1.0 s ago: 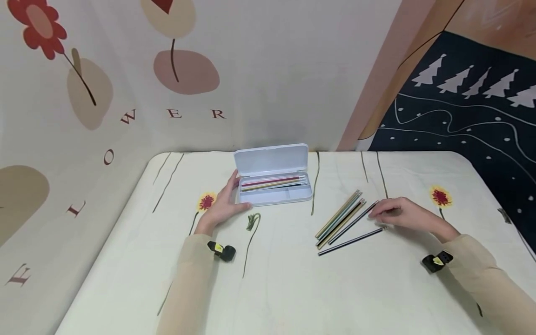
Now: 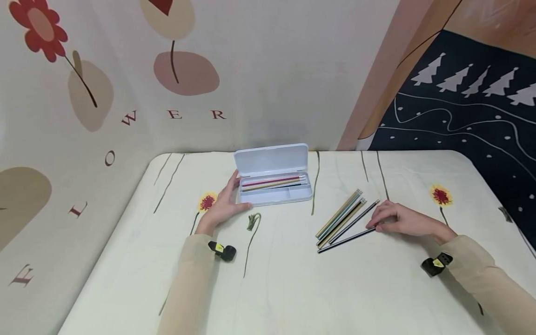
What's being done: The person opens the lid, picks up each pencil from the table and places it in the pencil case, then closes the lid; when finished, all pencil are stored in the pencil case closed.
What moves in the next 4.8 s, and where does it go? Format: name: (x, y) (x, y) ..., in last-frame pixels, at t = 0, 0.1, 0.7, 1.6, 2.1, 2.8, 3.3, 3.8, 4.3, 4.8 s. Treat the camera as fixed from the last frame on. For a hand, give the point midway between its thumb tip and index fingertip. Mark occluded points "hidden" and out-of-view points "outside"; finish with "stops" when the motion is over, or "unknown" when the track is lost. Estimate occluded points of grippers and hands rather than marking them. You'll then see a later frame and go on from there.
dark striped pencil: (349, 241) (349, 241) (350, 233) (328, 219) (316, 207) (294, 203) (280, 193) (274, 187) (272, 180) (274, 185)
right hand: (366, 229) (366, 229) (365, 220) (346, 207) (336, 200) (314, 196) (301, 188) (294, 181) (287, 179) (295, 178)

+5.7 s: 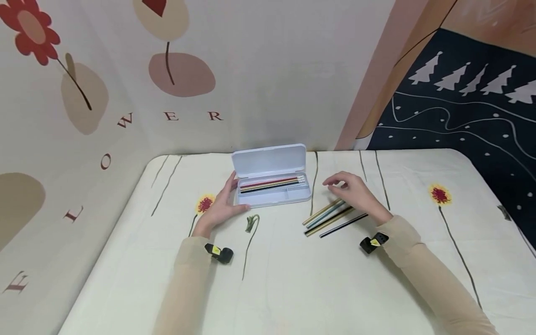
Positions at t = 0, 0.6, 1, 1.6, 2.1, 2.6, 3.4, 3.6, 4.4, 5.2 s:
dark blue pencil: (349, 223) (349, 223) (349, 223) (349, 223) (349, 224) (345, 224) (338, 215) (335, 213) (321, 202) (309, 190)
right hand: (320, 185) (343, 191) (353, 198) (365, 207) (366, 211) (365, 211) (363, 206) (360, 203) (346, 195) (332, 185)

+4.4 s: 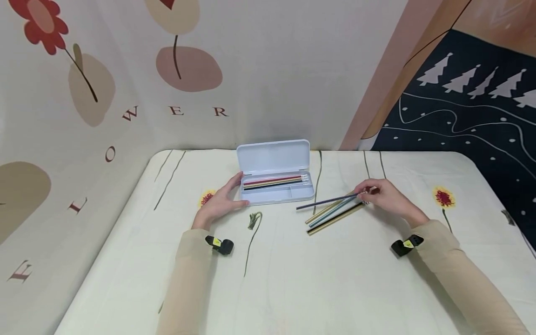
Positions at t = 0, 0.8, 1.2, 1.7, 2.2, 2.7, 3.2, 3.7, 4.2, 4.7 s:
dark blue pencil: (327, 201) (315, 189) (307, 186) (296, 181) (283, 183) (275, 184) stops
right hand: (350, 195) (336, 185) (329, 182) (318, 178) (306, 179) (295, 179) (297, 179) (311, 181) (325, 183) (339, 191)

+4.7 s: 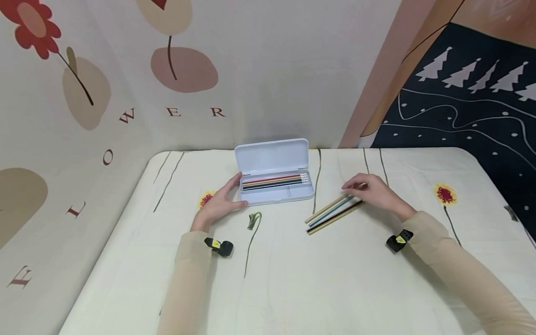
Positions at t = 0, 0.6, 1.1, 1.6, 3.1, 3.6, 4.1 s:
yellow pencil: (337, 219) (337, 219) (337, 219) (338, 218) (326, 203) (318, 194) (305, 186)
right hand: (338, 189) (353, 197) (357, 204) (355, 207) (348, 193) (339, 187) (326, 180)

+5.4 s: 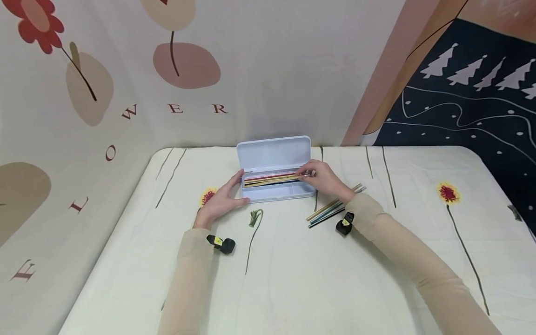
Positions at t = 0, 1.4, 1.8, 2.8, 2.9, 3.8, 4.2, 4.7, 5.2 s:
black pencil: (337, 213) (337, 213) (337, 213) (337, 213) (337, 213) (336, 212) (335, 212) (331, 203) (322, 193)
right hand: (291, 177) (324, 178) (339, 180) (360, 192) (360, 194) (354, 200) (354, 197) (352, 191) (343, 185)

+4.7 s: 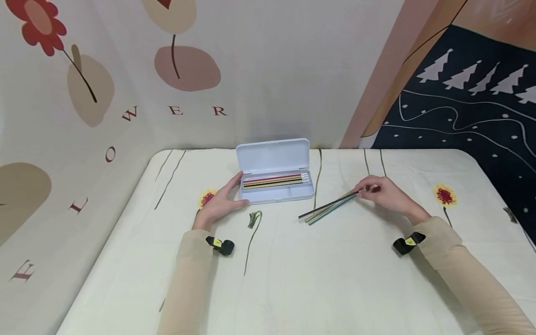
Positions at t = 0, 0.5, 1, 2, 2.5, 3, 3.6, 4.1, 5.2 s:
black pencil: (329, 205) (320, 195) (307, 187) (283, 185) (275, 178) stops
right hand: (350, 192) (342, 187) (329, 180) (305, 178) (297, 176) (293, 175) (315, 179) (330, 183) (352, 194)

